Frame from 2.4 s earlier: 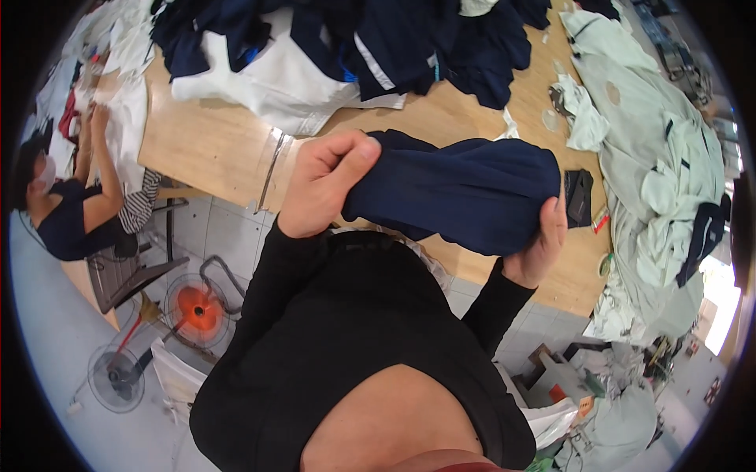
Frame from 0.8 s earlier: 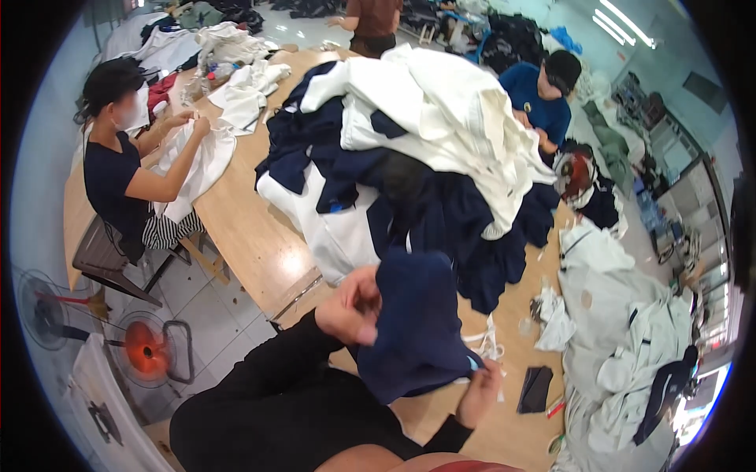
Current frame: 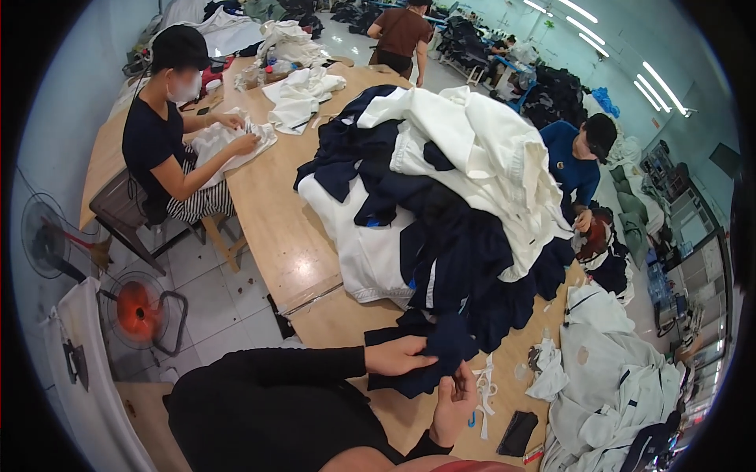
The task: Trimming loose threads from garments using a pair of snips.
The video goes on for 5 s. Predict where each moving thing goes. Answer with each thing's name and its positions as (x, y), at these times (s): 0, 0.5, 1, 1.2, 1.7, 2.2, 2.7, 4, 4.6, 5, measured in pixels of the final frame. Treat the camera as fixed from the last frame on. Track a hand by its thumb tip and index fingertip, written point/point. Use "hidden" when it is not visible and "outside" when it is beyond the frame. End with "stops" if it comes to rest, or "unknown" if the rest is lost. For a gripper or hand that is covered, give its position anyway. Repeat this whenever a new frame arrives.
left hand: (437, 361)/(440, 361) (426, 391)/(432, 371) (408, 355)/(415, 330) (401, 370)/(401, 353) (404, 346)/(404, 345) (383, 359)/(367, 352) (369, 301)/(381, 296) (370, 307)/(396, 308) (391, 333)/(422, 319) (420, 333)/(438, 296)
right hand: (446, 376)/(461, 363) (452, 376)/(465, 362) (426, 377)/(438, 363) (424, 377)/(431, 367) (434, 382)/(439, 380) (437, 385)/(435, 383) (467, 396)/(466, 387) (488, 401)/(479, 398) (483, 400)/(476, 390) (487, 394)/(480, 378)

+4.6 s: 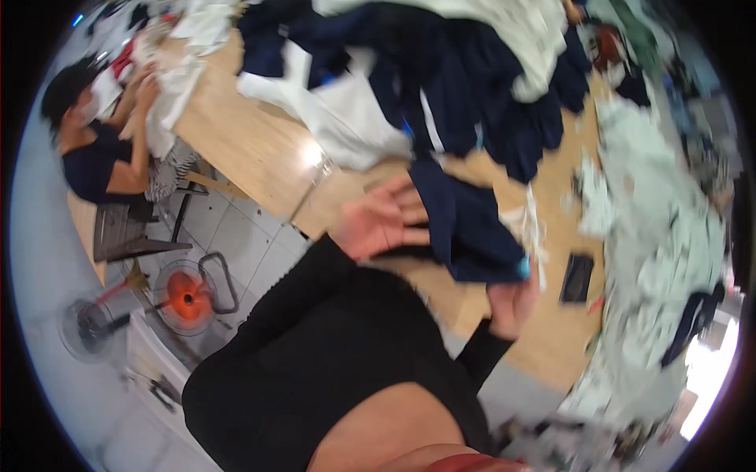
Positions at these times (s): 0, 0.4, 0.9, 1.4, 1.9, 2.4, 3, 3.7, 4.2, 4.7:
navy garment with light blue trim: (463, 227) (460, 217) (467, 218) (481, 233) (445, 222) (460, 226) (458, 228) (446, 227) (437, 220) (449, 233)
left hand: (397, 208)/(433, 176) (432, 198)/(442, 143) (447, 199)/(460, 151) (439, 252)/(469, 173) (422, 208)/(427, 153) (432, 232)/(441, 157) (444, 219)/(437, 164) (451, 170)/(450, 189) (460, 181)/(471, 181) (454, 205)/(469, 194)
right hand: (533, 259)/(523, 247) (536, 252)/(525, 232) (549, 270)/(550, 250) (558, 288)/(562, 265) (525, 268)/(529, 246) (536, 267)/(541, 253) (531, 264)/(531, 251) (492, 251)/(513, 211) (439, 243)/(468, 206) (496, 275)/(519, 264)

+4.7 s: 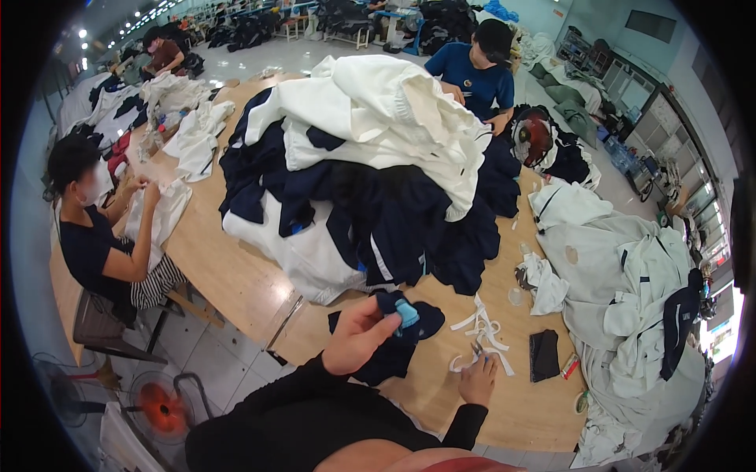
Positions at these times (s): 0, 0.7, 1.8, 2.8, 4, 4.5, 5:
navy garment with light blue trim: (396, 336) (403, 333) (397, 325) (395, 324) (412, 335) stops
blue thread snips: (478, 353) (472, 379) (442, 359) (471, 366) (472, 360) (473, 353) (448, 351)
left hand: (396, 315)/(406, 305) (413, 312)/(423, 296) (423, 344)/(425, 342) (372, 345)/(380, 335) (384, 309)/(382, 303) (326, 328)/(327, 321) (361, 322)/(360, 312)
right hand: (463, 370)/(483, 354) (468, 377)/(470, 375) (421, 357)/(438, 353) (457, 359)/(456, 362) (465, 352)/(455, 349) (465, 347)/(457, 346) (444, 353)/(448, 339)

